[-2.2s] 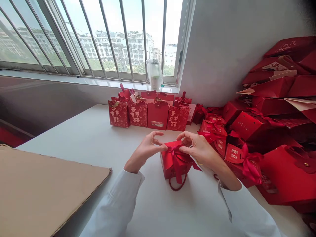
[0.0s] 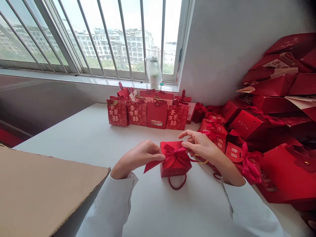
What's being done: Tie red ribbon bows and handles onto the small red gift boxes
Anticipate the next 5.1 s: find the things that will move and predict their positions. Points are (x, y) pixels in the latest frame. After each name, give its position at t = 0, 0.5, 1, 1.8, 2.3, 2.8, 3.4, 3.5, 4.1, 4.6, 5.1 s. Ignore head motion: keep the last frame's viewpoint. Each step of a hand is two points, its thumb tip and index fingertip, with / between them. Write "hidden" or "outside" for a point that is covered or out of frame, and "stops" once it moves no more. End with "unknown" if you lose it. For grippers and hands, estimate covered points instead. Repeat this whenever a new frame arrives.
small red gift box with ribbon bow and cord handles: (175, 160) (176, 160) (175, 160) (175, 160) (176, 160) (177, 155) (178, 155) stops
left hand: (166, 158)/(151, 159) (167, 157)/(151, 156) (167, 159)/(150, 158) (178, 151)/(176, 147) (169, 143)/(172, 144) (166, 138)/(164, 131) (168, 137)/(168, 134) (169, 138)/(169, 134) (170, 140)/(169, 134) (169, 142)/(169, 134) (177, 141)/(180, 140)
right hand: (183, 144)/(180, 140) (184, 148)/(182, 143) (190, 151)/(187, 155) (184, 154)/(186, 157) (185, 151)/(186, 154) (189, 148)/(187, 148) (181, 143)/(182, 142) (180, 143)/(182, 141) (182, 136)/(181, 138) (184, 141)/(182, 133) (181, 138)/(179, 131)

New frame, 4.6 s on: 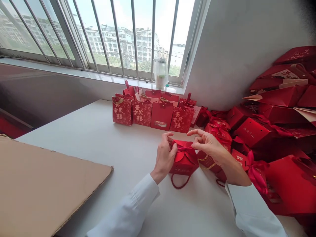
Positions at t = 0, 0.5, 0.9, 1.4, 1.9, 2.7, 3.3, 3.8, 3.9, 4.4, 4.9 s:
small red gift box with ribbon bow and cord handles: (184, 159) (185, 158) (184, 162) (177, 173) stops
left hand: (174, 144)/(174, 136) (183, 144)/(186, 143) (188, 151)/(188, 151) (185, 159)/(184, 160) (187, 157)/(183, 165) (184, 149)/(181, 156) (176, 150)/(176, 155) (179, 154)/(175, 153) (178, 161)/(176, 162) (179, 157)/(177, 164) (180, 161)/(177, 165)
right hand: (190, 144)/(188, 136) (188, 141)/(185, 133) (188, 145)/(183, 136) (189, 148)/(184, 137) (195, 162)/(193, 155) (197, 168)/(195, 159) (180, 164)/(179, 163) (187, 164)/(181, 161) (188, 162)/(182, 161) (190, 166)/(182, 151) (190, 162)/(187, 164)

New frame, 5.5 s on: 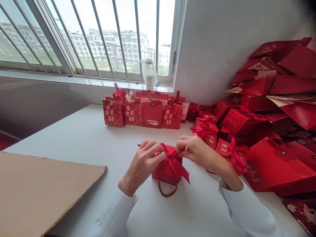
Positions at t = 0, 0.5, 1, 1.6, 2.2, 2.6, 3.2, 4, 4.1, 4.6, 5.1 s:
left hand: (162, 154)/(165, 160) (159, 159)/(168, 159) (163, 157)/(168, 160) (160, 160)/(167, 163) (162, 157)/(162, 156) (164, 163)/(160, 163) (161, 148)/(158, 151) (163, 138)/(165, 144) (163, 139)/(164, 145) (166, 136)/(168, 139) (177, 148)/(177, 151)
right hand: (179, 153)/(181, 158) (181, 157)/(178, 159) (178, 152)/(177, 158) (183, 152)/(180, 161) (176, 146)/(176, 145) (177, 148)/(173, 147) (177, 147)/(174, 144) (178, 148)/(175, 141) (178, 148)/(176, 140) (176, 146)/(176, 139) (176, 145)/(175, 146)

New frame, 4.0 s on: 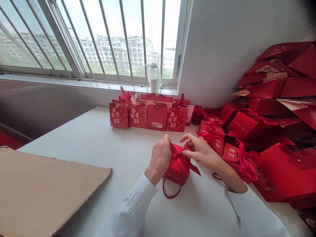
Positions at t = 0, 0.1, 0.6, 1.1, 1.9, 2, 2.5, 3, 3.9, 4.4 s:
left hand: (168, 141)/(170, 147) (168, 142)/(169, 147) (172, 139)/(173, 142) (183, 152)/(182, 154) (180, 149)/(179, 144) (172, 139)/(168, 147) (172, 142)/(171, 151) (170, 143)/(170, 150) (175, 158)/(170, 156) (166, 155)/(169, 161)
right hand: (184, 152)/(181, 144) (184, 151)/(181, 143) (182, 150)/(182, 142) (182, 148)/(180, 150) (183, 151)/(182, 153) (182, 149)/(182, 152) (180, 152)/(180, 152) (185, 156)/(182, 159) (183, 156)/(182, 155) (185, 153)/(185, 154)

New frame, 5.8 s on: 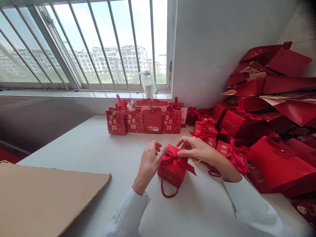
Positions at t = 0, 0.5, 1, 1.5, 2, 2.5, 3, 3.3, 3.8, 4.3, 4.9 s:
left hand: (168, 147)/(164, 150) (166, 143)/(167, 150) (165, 144)/(166, 150) (169, 148)/(165, 150) (165, 158)/(168, 163) (162, 149)/(160, 158) (163, 145)/(162, 153) (160, 140)/(161, 145) (179, 157)/(177, 143) (177, 181)/(184, 157) (174, 177)/(147, 144)
right hand: (178, 153)/(178, 150) (175, 148)/(177, 146) (177, 155)/(175, 144) (178, 153)/(176, 142) (178, 153)/(176, 142) (177, 145)/(178, 143) (182, 147)/(179, 141) (185, 142)/(182, 138) (188, 144)/(185, 139) (192, 144)/(189, 139) (181, 150)/(177, 149)

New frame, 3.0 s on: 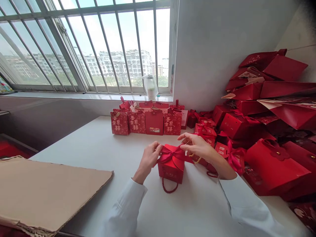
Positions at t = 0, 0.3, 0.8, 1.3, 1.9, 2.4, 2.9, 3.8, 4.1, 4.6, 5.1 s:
small red gift box with ribbon bow and cord handles: (172, 164) (172, 165) (173, 165) (172, 167) (166, 163) (170, 165) (170, 169) (167, 166) (166, 164) (166, 161) (165, 160)
left hand: (163, 145)/(162, 152) (160, 140)/(161, 145) (177, 156)/(176, 143) (175, 179)/(183, 157) (173, 175)/(148, 143) (174, 186)/(158, 139) (172, 181)/(167, 157) (152, 160)/(150, 168) (150, 166)/(147, 176) (148, 162)/(146, 173) (149, 156)/(147, 167)
right hand: (181, 147)/(178, 142) (184, 142)/(181, 139) (187, 144)/(184, 140) (190, 144)/(188, 139) (180, 149)/(176, 149) (176, 150)/(173, 151) (171, 149)/(168, 147) (163, 149)/(164, 151) (163, 147)/(166, 150) (166, 146)/(169, 149) (165, 145)/(169, 149)

